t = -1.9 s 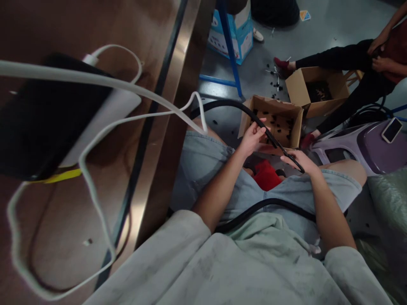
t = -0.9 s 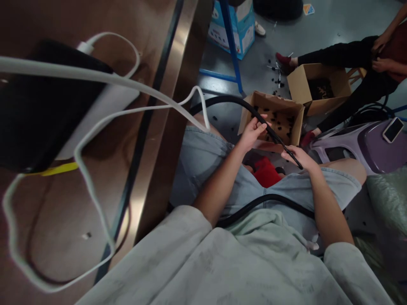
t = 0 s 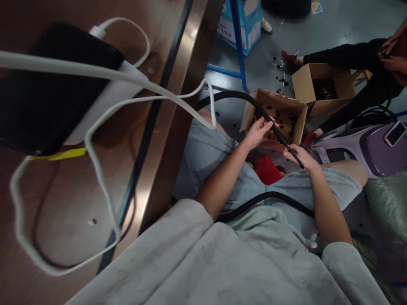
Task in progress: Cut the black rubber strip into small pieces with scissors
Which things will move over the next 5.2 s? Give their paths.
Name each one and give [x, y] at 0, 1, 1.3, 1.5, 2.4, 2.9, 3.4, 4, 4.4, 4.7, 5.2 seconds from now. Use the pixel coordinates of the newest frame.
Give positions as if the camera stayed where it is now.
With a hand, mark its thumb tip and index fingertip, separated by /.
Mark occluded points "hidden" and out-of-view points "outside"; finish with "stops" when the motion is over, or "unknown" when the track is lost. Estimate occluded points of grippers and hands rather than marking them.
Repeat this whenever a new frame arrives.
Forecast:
long black rubber strip: [248, 98] [248, 100] [248, 100] [247, 101] [247, 101] [248, 103] [245, 108] [244, 108] [244, 108] [242, 108] [239, 107]
left hand: [273, 122]/[274, 121] [275, 124]/[277, 123] [276, 125]/[278, 123] [276, 124]/[277, 124] [277, 126]/[279, 125] [279, 128]/[279, 127] [268, 118]/[268, 118] [268, 122]/[264, 120] [267, 123]/[263, 119] [262, 120]/[258, 120] [250, 104]/[260, 114]
right hand: [282, 153]/[287, 156] [281, 154]/[287, 155] [281, 153]/[287, 154] [281, 153]/[287, 154] [281, 153]/[288, 154] [283, 153]/[287, 153] [294, 143]/[289, 148] [294, 147]/[293, 156] [292, 153]/[291, 162] [292, 152]/[290, 161] [283, 160]/[285, 162]

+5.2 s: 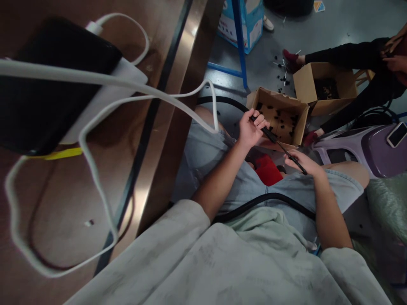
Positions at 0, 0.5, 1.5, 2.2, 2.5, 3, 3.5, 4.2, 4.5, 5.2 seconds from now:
left hand: [251, 103]/[261, 114] [255, 105]/[262, 115] [262, 107]/[263, 119] [254, 106]/[260, 113] [252, 105]/[259, 112] [255, 107]/[262, 114] [258, 109]/[259, 120] stops
right hand: [284, 160]/[286, 162] [279, 156]/[281, 156] [280, 157]/[285, 163] [279, 160]/[282, 165] [278, 161]/[283, 163] [277, 159]/[285, 161] [277, 156]/[282, 158] stops

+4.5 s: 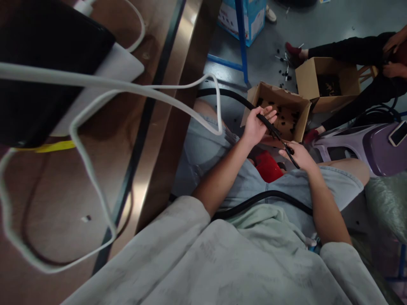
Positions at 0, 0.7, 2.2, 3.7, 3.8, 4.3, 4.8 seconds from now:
left hand: [259, 105]/[261, 111] [258, 106]/[262, 111] [258, 104]/[264, 111] [263, 107]/[267, 115] [263, 107]/[268, 115] [264, 107]/[267, 116] [267, 109]/[269, 118]

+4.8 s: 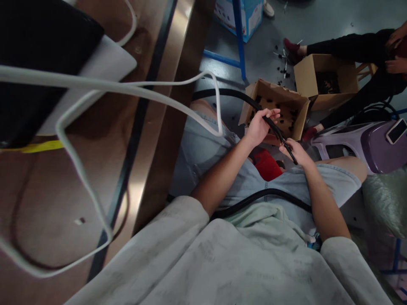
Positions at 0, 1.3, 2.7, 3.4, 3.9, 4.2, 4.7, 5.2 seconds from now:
black-handled scissors: [287, 147] [294, 140] [296, 146] [293, 148] [294, 147] stops
left hand: [266, 107]/[268, 116] [259, 101]/[265, 110] [268, 105]/[267, 101] [270, 108]/[269, 102] [276, 114]/[275, 107] [277, 117]/[277, 109] [269, 107]/[270, 106] [269, 103]/[263, 99]
right hand: [278, 148]/[282, 150] [291, 138]/[286, 141] [288, 149]/[289, 152] [286, 151]/[288, 155] [286, 151]/[288, 155] [284, 150]/[288, 155] [282, 149]/[287, 152] [283, 147]/[287, 149]

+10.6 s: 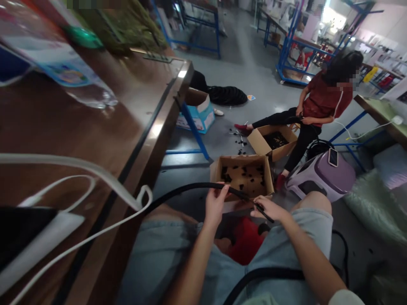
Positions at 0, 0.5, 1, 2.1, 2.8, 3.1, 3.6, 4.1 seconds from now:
long black rubber strip: [211, 185] [206, 189] [212, 187] [213, 187] [200, 185] [206, 183] [212, 183] [211, 182]
black-handled scissors: [259, 208] [260, 199] [266, 196] [265, 189] [261, 209] [260, 211] [258, 209] [257, 209]
left hand: [228, 186]/[224, 185] [228, 187]/[220, 185] [236, 188]/[229, 186] [233, 183]/[232, 187] [217, 180]/[216, 177] [227, 183]/[225, 177] [234, 185]/[232, 179] [232, 184]/[231, 179]
right hand: [249, 216]/[256, 212] [255, 200]/[254, 201] [254, 193]/[252, 193] [252, 193]/[254, 194] [254, 219]/[259, 218] [252, 222]/[258, 219] [250, 210]/[256, 219] [249, 213]/[256, 219]

